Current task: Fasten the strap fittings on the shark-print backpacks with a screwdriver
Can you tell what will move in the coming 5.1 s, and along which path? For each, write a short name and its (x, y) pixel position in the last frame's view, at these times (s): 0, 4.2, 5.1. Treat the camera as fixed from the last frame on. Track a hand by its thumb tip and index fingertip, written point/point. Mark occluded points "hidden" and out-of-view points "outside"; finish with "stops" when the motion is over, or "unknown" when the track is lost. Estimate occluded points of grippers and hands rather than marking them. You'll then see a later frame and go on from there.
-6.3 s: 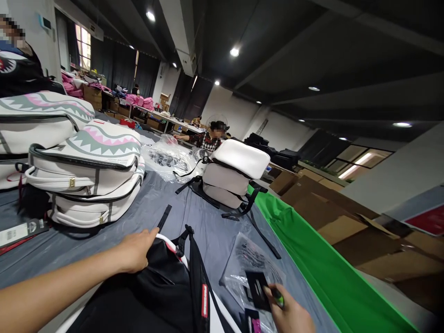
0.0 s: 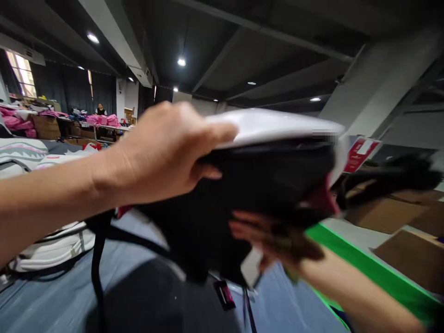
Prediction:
white shark-print backpack with black back: (236, 190) (204, 140) (204, 140)
white shark-print backpack with black back: (62, 165) hidden outside
green-handled screwdriver: (286, 259) (147, 271) outside
right hand: (247, 232)/(233, 210) (138, 275)/(144, 257) outside/(157, 293)

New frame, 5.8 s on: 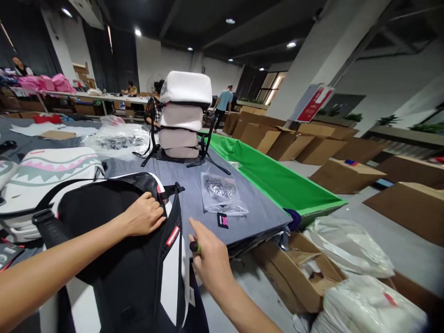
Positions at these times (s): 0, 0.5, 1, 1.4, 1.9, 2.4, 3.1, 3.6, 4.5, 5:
white shark-print backpack with black back: (114, 250) (124, 265) (124, 262) (124, 254) (121, 250) (124, 253) (123, 254) (124, 256) (123, 256) (128, 274)
green-handled screwdriver: (195, 247) (162, 269) (186, 220) (178, 219) (180, 216) (178, 214) (176, 214) (179, 212) (181, 240) (174, 249)
left hand: (164, 219)/(156, 218) (157, 206)/(148, 202) (162, 229)/(158, 221) (162, 226)/(158, 223) (162, 225)/(159, 224) (161, 225)/(158, 224) (161, 225)/(159, 223) (162, 226)/(158, 222) (152, 217)/(139, 202) (152, 243)/(146, 235)
right hand: (190, 249)/(179, 225) (152, 279)/(155, 252) (175, 216)/(175, 221) (167, 216)/(168, 222) (167, 214)/(168, 220) (166, 212)/(167, 222) (166, 212)/(167, 224) (165, 211)/(167, 223) (166, 226)/(166, 212) unknown

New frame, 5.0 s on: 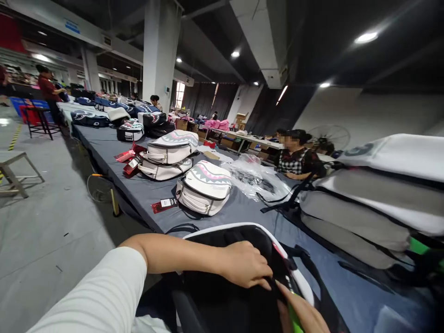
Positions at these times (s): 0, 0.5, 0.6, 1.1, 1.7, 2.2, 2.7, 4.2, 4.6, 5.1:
white shark-print backpack with black back: (232, 287) (242, 298) (253, 318) (258, 313) (253, 305) (249, 297) (246, 295) (249, 298) (249, 307) (252, 311)
green-handled screwdriver: outside (289, 331) outside (323, 328) (293, 296) (302, 297) (295, 291) (296, 299) (273, 273) (276, 275)
left hand: (273, 291)/(264, 277) (274, 261)/(295, 242) (274, 270)/(304, 251) (272, 271)/(309, 256) (275, 271)/(303, 252) (275, 272)/(302, 254) (276, 267)/(296, 254) (259, 261)/(289, 243) (251, 254)/(284, 233) (253, 244)/(281, 236)

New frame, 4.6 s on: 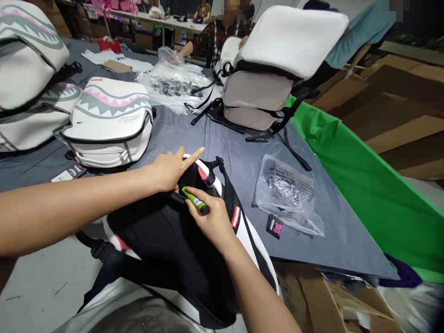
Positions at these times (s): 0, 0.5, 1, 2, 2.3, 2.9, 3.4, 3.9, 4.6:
white shark-print backpack with black back: (180, 245) (184, 244) (184, 242) (174, 234) (173, 234) (173, 220) (176, 224) (179, 242) (172, 238)
green-handled screwdriver: (196, 201) (199, 200) (196, 195) (193, 195) (195, 197) (290, 226) (291, 225) (251, 204) (190, 192)
black card with pink logo: (275, 227) (275, 227) (275, 227) (275, 227) (275, 227) (276, 224) (277, 223) (225, 188) hidden
left hand: (177, 189)/(202, 149) (176, 178)/(201, 152) (179, 177)/(198, 151) (180, 175)/(197, 152) (178, 175)/(196, 153) (180, 174)/(195, 151) (179, 174)/(194, 151) (182, 174)/(195, 150) (166, 190)/(168, 158)
right hand: (188, 200)/(181, 189) (193, 201)/(188, 189) (189, 194)/(185, 185) (189, 192)/(188, 186) (187, 192)/(187, 186) (271, 209)/(266, 201) (279, 226)/(290, 232) (241, 197)/(230, 192) (199, 197)/(190, 199)

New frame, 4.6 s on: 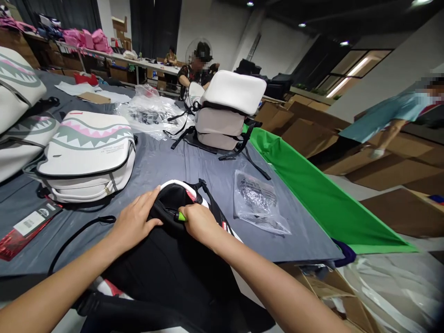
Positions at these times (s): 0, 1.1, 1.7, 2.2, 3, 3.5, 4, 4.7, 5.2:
white shark-print backpack with black back: (170, 268) (167, 264) (165, 261) (169, 272) (201, 271) (197, 121) (187, 172) (199, 148) (211, 152)
green-handled screwdriver: (181, 216) (166, 197) (176, 199) (168, 209) (255, 295) (233, 233) (221, 201) (229, 160) (246, 164)
left hand: (158, 217)/(159, 187) (157, 219)/(161, 189) (158, 225)/(160, 190) (152, 221)/(157, 189) (186, 236)/(187, 204) (200, 226)/(226, 187) (157, 192)/(159, 177) (182, 165)/(192, 157) (199, 168)/(213, 162)
right hand: (190, 219)/(182, 222) (166, 205)/(166, 207) (163, 206)/(168, 210) (168, 209)/(161, 209) (244, 309)/(233, 295) (232, 205)/(225, 197) (215, 199)/(215, 190) (224, 159)/(222, 154) (239, 164)/(238, 161)

